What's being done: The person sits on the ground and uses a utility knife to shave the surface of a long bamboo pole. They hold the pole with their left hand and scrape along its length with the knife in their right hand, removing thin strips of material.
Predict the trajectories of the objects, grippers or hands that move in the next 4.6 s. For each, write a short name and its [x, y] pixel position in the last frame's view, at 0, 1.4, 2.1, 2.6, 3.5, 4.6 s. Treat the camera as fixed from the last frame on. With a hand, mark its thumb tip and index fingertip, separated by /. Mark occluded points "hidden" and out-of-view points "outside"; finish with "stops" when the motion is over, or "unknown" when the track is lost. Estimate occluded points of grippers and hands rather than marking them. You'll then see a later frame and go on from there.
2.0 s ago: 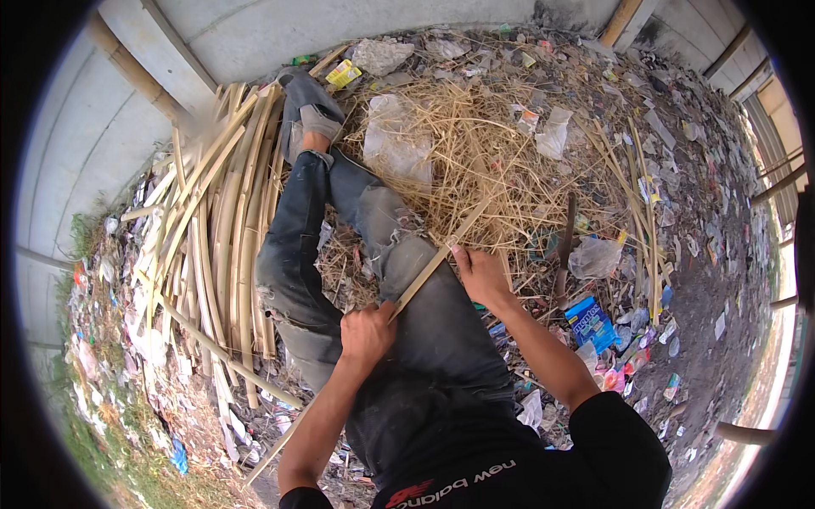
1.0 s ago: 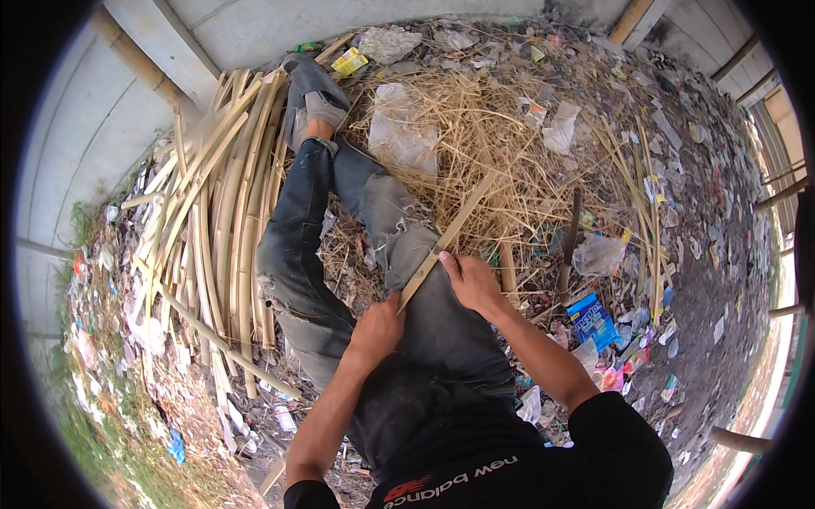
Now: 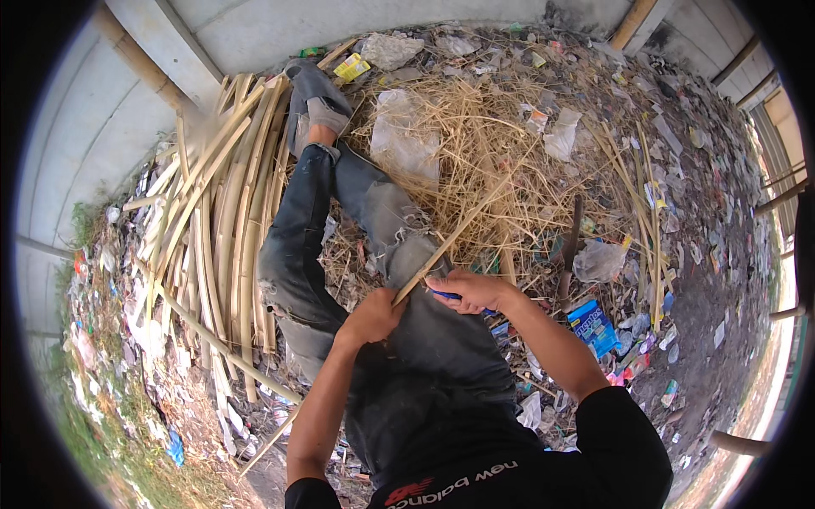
long flat bamboo strip: [399, 299] [392, 289] [393, 297] [391, 304] [57, 330] [388, 250]
blue utility knife: [448, 295] [441, 265] [462, 228] [508, 188] [396, 266] [419, 218]
left hand: [406, 299]/[394, 309] [402, 290]/[384, 292] [396, 314]/[390, 280] [383, 335]/[372, 302] unknown
right hand: [429, 280]/[461, 301] [428, 268]/[448, 279] [436, 237]/[459, 232] [489, 183]/[490, 200] [369, 282]/[371, 275] [387, 218]/[396, 233]

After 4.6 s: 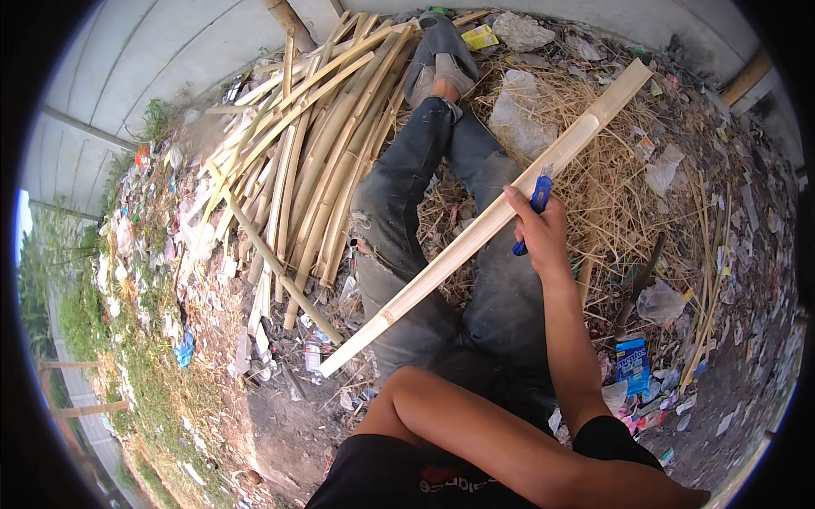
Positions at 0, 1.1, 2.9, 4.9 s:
long flat bamboo strip: [492, 221] [503, 257] [491, 265] [491, 265]
blue utility knife: [539, 200] [519, 249] [588, 222] [579, 207]
right hand: [509, 189]/[511, 206] [516, 250]/[527, 252] [582, 221]/[584, 239] [571, 201]/[575, 220]

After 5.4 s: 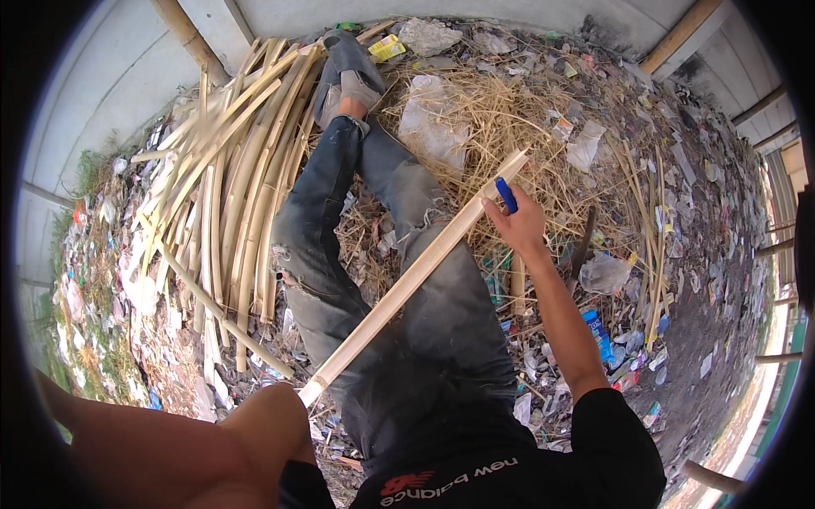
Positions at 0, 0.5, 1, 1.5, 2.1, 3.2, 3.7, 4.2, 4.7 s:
long flat bamboo strip: [418, 272] [417, 272] [413, 292] [419, 274] [425, 269] [418, 277] [429, 269] [425, 277] [432, 273]
blue utility knife: [506, 196] [503, 167] [527, 193] [502, 213] [485, 229] [458, 239] [542, 156] [491, 214] [550, 163]
right hand: [485, 202]/[499, 200] [484, 170]/[491, 175] [534, 161]/[535, 157] [493, 211]/[498, 231] [475, 229]/[495, 249] [451, 238]/[477, 252] [534, 152]/[545, 187] [479, 220]/[502, 239] [541, 156]/[547, 186]

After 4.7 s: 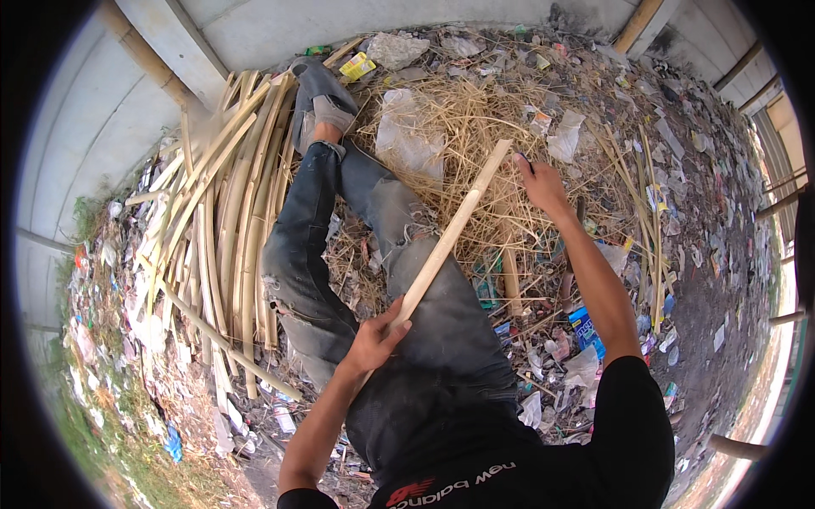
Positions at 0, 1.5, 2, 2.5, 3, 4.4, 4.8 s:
blue utility knife: [525, 162] [522, 186] [470, 231] [468, 227] [467, 243] [495, 228] [497, 223]
left hand: [407, 323]/[398, 299] [404, 334]/[394, 298] [404, 334]/[398, 301] [405, 332]/[402, 298] [392, 333]/[394, 305] [387, 336]/[400, 308] [335, 388]/[324, 367]
right hand: [513, 155]/[525, 184] [509, 186]/[521, 209] [463, 235]/[479, 245] [460, 232]/[477, 240] [457, 246]/[482, 260] [484, 222]/[495, 246] [482, 220]/[484, 239]

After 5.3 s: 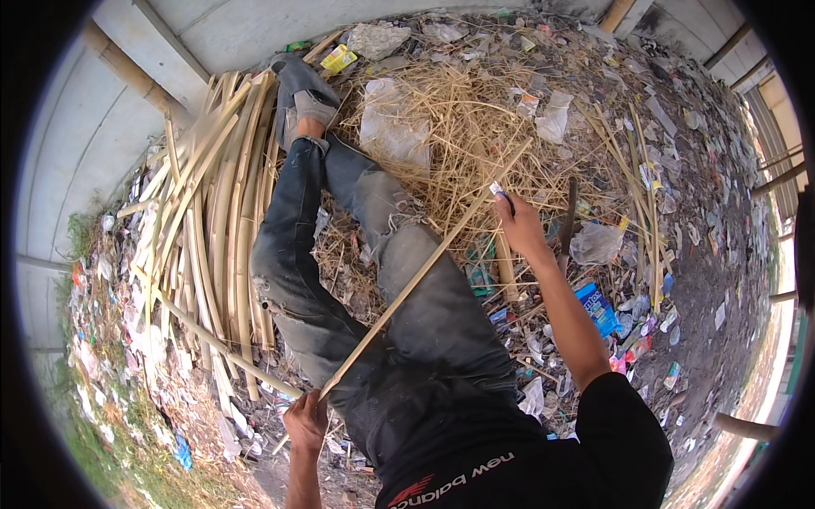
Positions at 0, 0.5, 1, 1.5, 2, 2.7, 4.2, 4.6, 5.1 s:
long flat bamboo strip: [410, 286] [412, 287] [408, 287] [420, 271] [438, 240] [441, 241] [442, 241] [440, 242] [442, 233]
blue utility knife: [504, 200] [498, 209] [495, 212] [468, 231] [430, 270] [474, 217] [465, 228] [442, 268] [464, 268]
left hand: [322, 398]/[316, 392] [324, 394]/[318, 387] [318, 393]/[314, 386] [351, 364]/[344, 355] [408, 292]/[398, 297] [397, 307]/[389, 306] [399, 304]/[393, 302] [402, 303]/[395, 309] [403, 301]/[398, 297]
right hand: [499, 196]/[501, 208] [490, 204]/[498, 224] [487, 208]/[494, 233] [461, 227]/[468, 246] [422, 272]/[439, 282] [464, 213]/[469, 231] [454, 229]/[465, 250] [427, 269]/[448, 279] [441, 245]/[467, 270]

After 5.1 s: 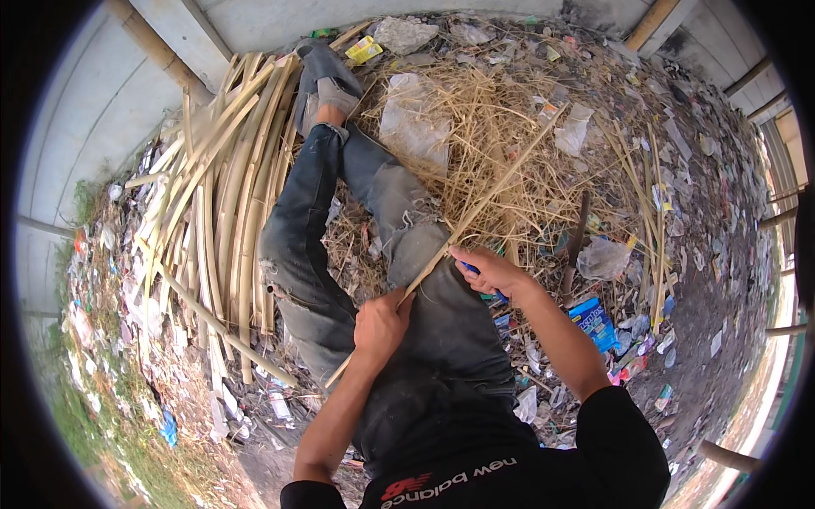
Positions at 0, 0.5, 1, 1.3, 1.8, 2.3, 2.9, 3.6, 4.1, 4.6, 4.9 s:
long flat bamboo strip: [455, 234] [453, 237] [452, 238] [452, 239] [453, 240] [451, 249] [449, 252] [438, 248] [439, 259] [428, 275] [423, 271]
blue utility knife: [474, 271] [513, 235] [496, 253] [513, 262] [493, 242] [479, 241] [454, 268] [447, 260] [441, 278] [432, 296] [431, 288]
left hand: [410, 298]/[405, 294] [409, 297]/[402, 300] [412, 294]/[405, 298] [410, 294]/[404, 298] [412, 297]/[405, 296] [400, 312]/[392, 310] [403, 310]/[395, 310] [414, 286]/[406, 285] [411, 301]/[405, 296] [397, 322]/[391, 313] [393, 322]/[387, 309]
right hand: [453, 246]/[476, 274] [498, 235]/[513, 234] [493, 274]/[509, 238] [521, 274]/[524, 264] [484, 243]/[494, 242] [472, 241]/[480, 247] [446, 272]/[465, 278] [435, 263]/[452, 263] [435, 280]/[453, 283] [423, 302]/[443, 293] [423, 297]/[443, 284]

